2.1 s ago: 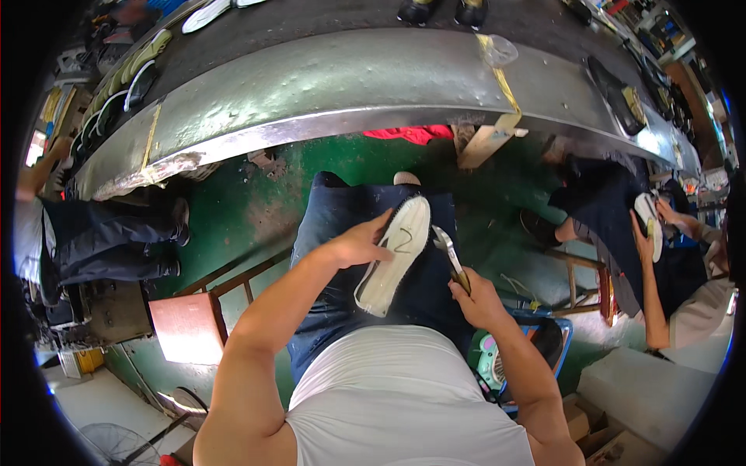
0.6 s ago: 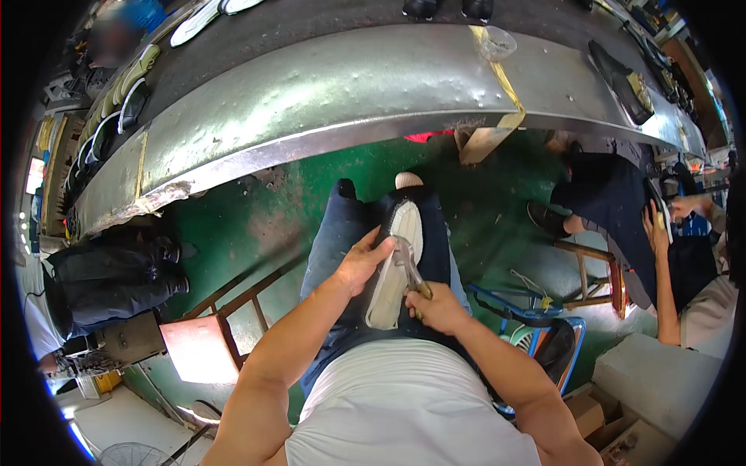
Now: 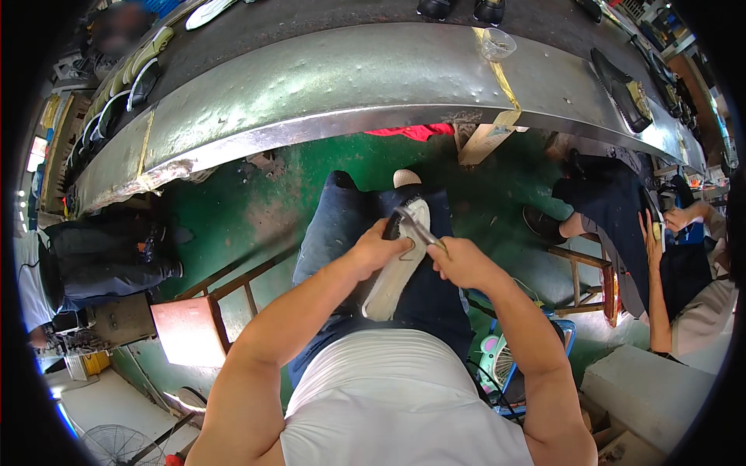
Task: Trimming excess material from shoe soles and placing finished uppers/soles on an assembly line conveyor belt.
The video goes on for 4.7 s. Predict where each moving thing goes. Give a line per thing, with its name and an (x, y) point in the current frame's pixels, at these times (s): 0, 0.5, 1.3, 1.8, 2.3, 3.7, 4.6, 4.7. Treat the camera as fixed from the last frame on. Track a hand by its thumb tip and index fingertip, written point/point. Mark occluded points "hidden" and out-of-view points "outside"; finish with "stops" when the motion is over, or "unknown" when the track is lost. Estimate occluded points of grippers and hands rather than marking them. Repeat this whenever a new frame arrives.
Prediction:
metal lasting pliers: (422, 232) (408, 281) (426, 309) (433, 265) (565, 84) (560, 89) (454, 230) (439, 260)
black shoe with white bottom: (396, 261) (395, 257) (413, 248) (410, 261) outside outside stops
black shoe with white bottom: hidden hidden hidden outside outside outside (253, 68) (258, 66)
black shoe with white bottom: hidden hidden hidden outside outside outside (207, 84) (213, 82)
left hand: (412, 242)/(399, 225) (410, 237)/(402, 226) (413, 266)/(386, 221) (396, 292)/(381, 252) (388, 4)/outside outside (243, 143)/(222, 93) (268, 106)/(245, 67)
right hand: (432, 247)/(440, 261) (429, 301)/(432, 286) (448, 323)/(454, 318) (445, 288)/(448, 293) (565, 107)/(577, 98) (561, 104)/(575, 93) (446, 259)/(468, 238) (439, 280)/(457, 261)

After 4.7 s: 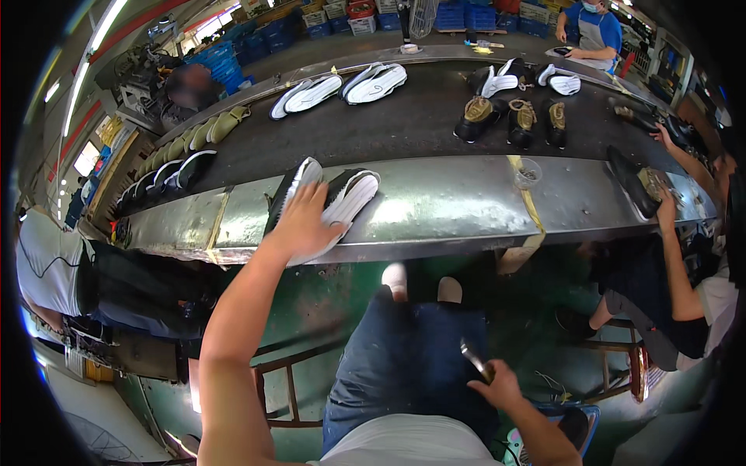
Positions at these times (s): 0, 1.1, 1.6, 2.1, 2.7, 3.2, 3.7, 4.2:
metal lasting pliers: (476, 361) (445, 322) (450, 362) (445, 349) (465, 339) (463, 333) (457, 374) (434, 379)
black shoe with white bottom: (345, 206) (431, 371) (421, 369) (419, 366) (427, 367) (433, 355) (437, 357) (432, 351)
black shoe with white bottom: (294, 198) (287, 216) stops
left hand: (340, 229)/(320, 188) (434, 344)/(434, 313) (418, 332)/(419, 311) (417, 332)/(419, 311) (428, 334)/(430, 312) (420, 353)/(426, 332) (429, 387)/(414, 346) (403, 345)/(410, 341)
right hand: (474, 378)/(491, 361) (453, 337)/(454, 319) (452, 383)/(445, 374) (445, 363)/(449, 356) (465, 371)/(468, 371) (451, 363)/(466, 350) (472, 384)/(471, 363) (437, 400)/(446, 393)

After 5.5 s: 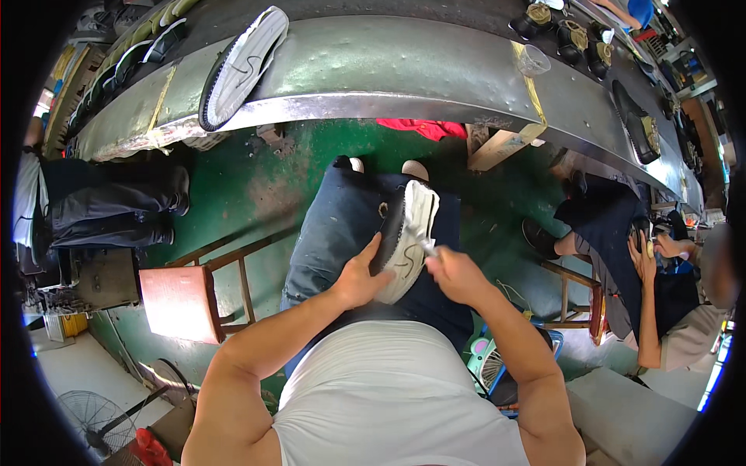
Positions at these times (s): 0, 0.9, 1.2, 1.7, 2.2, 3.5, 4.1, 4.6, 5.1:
metal lasting pliers: (424, 245) (437, 274) (433, 261) (427, 265) (421, 249) (424, 288) (426, 303) (444, 279) (436, 270)
black shoe with white bottom: (406, 241) (414, 247) (420, 250) (412, 240) (414, 238) (410, 247) (416, 250) (397, 220) outside
left hand: (391, 272)/(374, 233) (396, 261)/(391, 242) (400, 261)/(396, 253) (399, 244)/(393, 220) (399, 247)/(404, 211) (412, 246)/(408, 225) (394, 286)/(383, 246) (357, 256)/(359, 220) (368, 12)/outside
right hand: (427, 260)/(437, 264) (447, 301)/(445, 272) (450, 287)/(460, 283) (429, 286)/(432, 278) (413, 272)/(416, 278) (436, 310)/(442, 306) (437, 317)/(446, 321) (448, 289)/(438, 297) (444, 277)/(428, 288)

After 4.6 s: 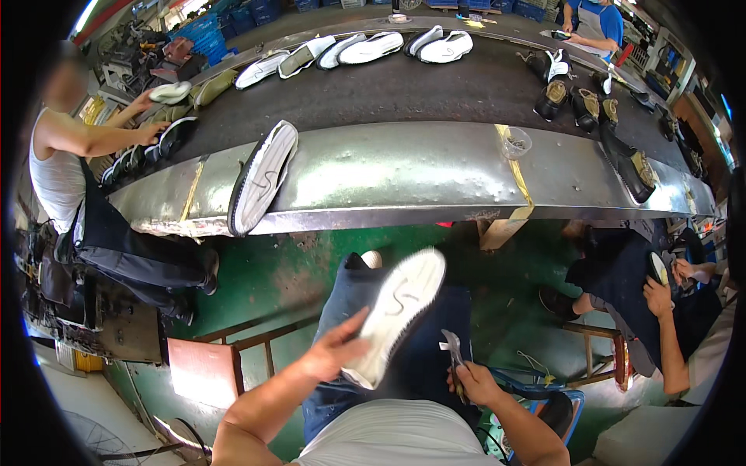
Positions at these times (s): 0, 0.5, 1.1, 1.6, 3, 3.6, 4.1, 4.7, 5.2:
metal lasting pliers: (455, 359) (447, 351) (449, 347) (435, 347) (402, 308) (447, 328) (423, 345) (422, 322) (442, 300)
black shoe with white bottom: (396, 315) (382, 87) (387, 101) stops
black shoe with white bottom: (263, 177) (263, 177) (261, 191) (379, 333) (383, 327) (415, 326) (421, 328) (416, 320) (414, 318)
left hand: (366, 344)/(369, 313) (367, 116)/(370, 101) (287, 139)/(287, 138) (378, 311)/(374, 279) (370, 305)/(367, 283) (390, 348)/(400, 303) (404, 356)/(401, 318) (391, 316)/(392, 306) (404, 324)/(409, 296)
right hand: (458, 367)/(450, 375) (454, 357)/(440, 368) (456, 354)/(443, 366) (439, 378)/(435, 366) (403, 327)/(412, 321) (434, 349)/(440, 337) (445, 359)/(446, 340) (437, 339)/(440, 316) (445, 327)/(449, 318)

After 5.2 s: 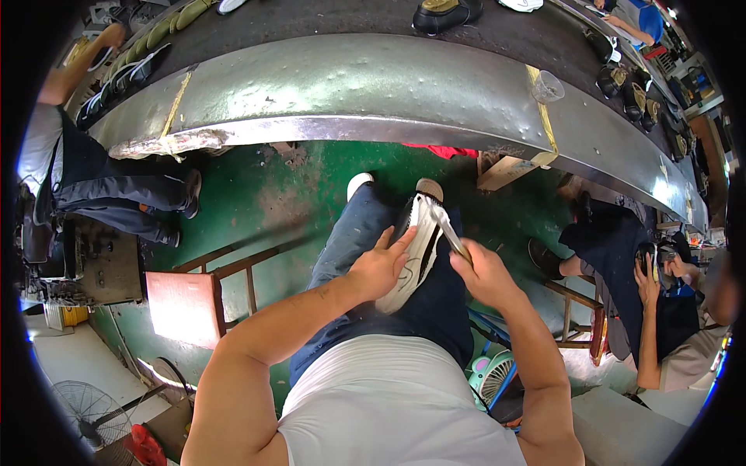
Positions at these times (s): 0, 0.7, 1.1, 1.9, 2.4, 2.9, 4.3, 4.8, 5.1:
metal lasting pliers: (450, 235) (431, 264) (474, 276) (444, 272) (425, 274) (465, 275) (456, 299) (458, 283) (426, 288)
black shoe with white bottom: (414, 252) (414, 255) (419, 243) (421, 269) (411, 263) (415, 267) (422, 269) (418, 270) (421, 256)
left hand: (404, 257)/(412, 227) (398, 288)/(385, 243) (417, 235)/(404, 172) (413, 260)/(402, 264) (412, 243)/(400, 230) (427, 248)/(415, 234) (414, 286)/(396, 245) (406, 307)/(390, 261) (405, 297)/(390, 246)
right hand: (450, 266)/(454, 256) (439, 281)/(441, 284) (462, 295)/(459, 286) (450, 296)/(449, 299) (424, 296)/(426, 298) (470, 292)/(463, 297) (459, 325)/(464, 329) (457, 298)/(454, 309) (432, 304)/(443, 305)

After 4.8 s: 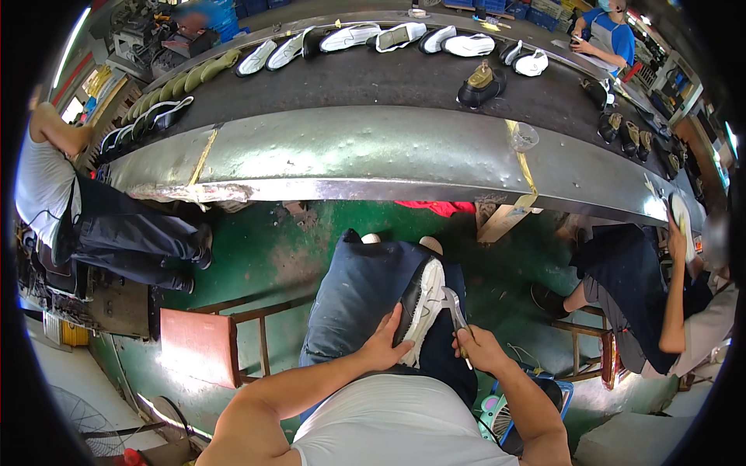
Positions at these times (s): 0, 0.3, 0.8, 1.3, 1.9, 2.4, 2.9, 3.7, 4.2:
metal lasting pliers: (458, 318) (429, 325) (449, 295) (486, 288) (472, 158) (472, 167) (470, 172) (435, 73) (488, 95)
black shoe with white bottom: (421, 310) (423, 297) (417, 306) (399, 302) (440, 36) (471, 67) (471, 67) (475, 71) (484, 77)
black shoe with grey, white-edged bottom: (399, 36) (399, 36) (399, 36) (399, 36) (399, 36) (399, 36) (432, 12) (359, 106) (363, 112)
black shoe with white bottom: (350, 37) (350, 37) (350, 37) (350, 37) (350, 37) (350, 37) (350, 37) (350, 37) (378, 17)
left hand: (412, 344)/(395, 303) (411, 335)/(394, 290) (405, 335)/(391, 300) (368, 329)/(376, 299) (431, 44)/(424, 24) (423, 43)/(414, 36) (407, 44)/(392, 34) (323, 136)/(316, 114) (376, 36)/(354, 28)
right hand: (458, 331)/(457, 342) (435, 338)/(446, 339) (457, 317)/(453, 323) (484, 309)/(481, 314) (488, 172)/(495, 150) (490, 172)/(497, 155) (486, 173)/(495, 157) (447, 81)/(457, 74) (478, 105)/(480, 111)

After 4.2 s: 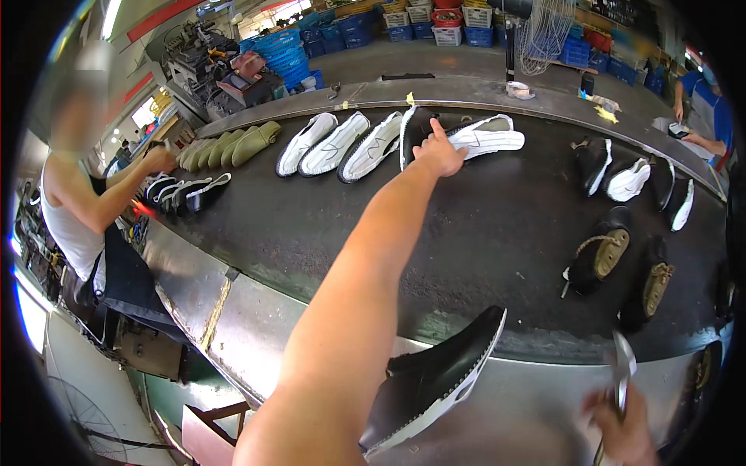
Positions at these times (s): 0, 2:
metal lasting pliers: (620, 379) outside
black shoe with white bottom: (480, 139) outside
left hand: (468, 152)/(434, 129) outside
right hand: (600, 404)/(598, 398) outside

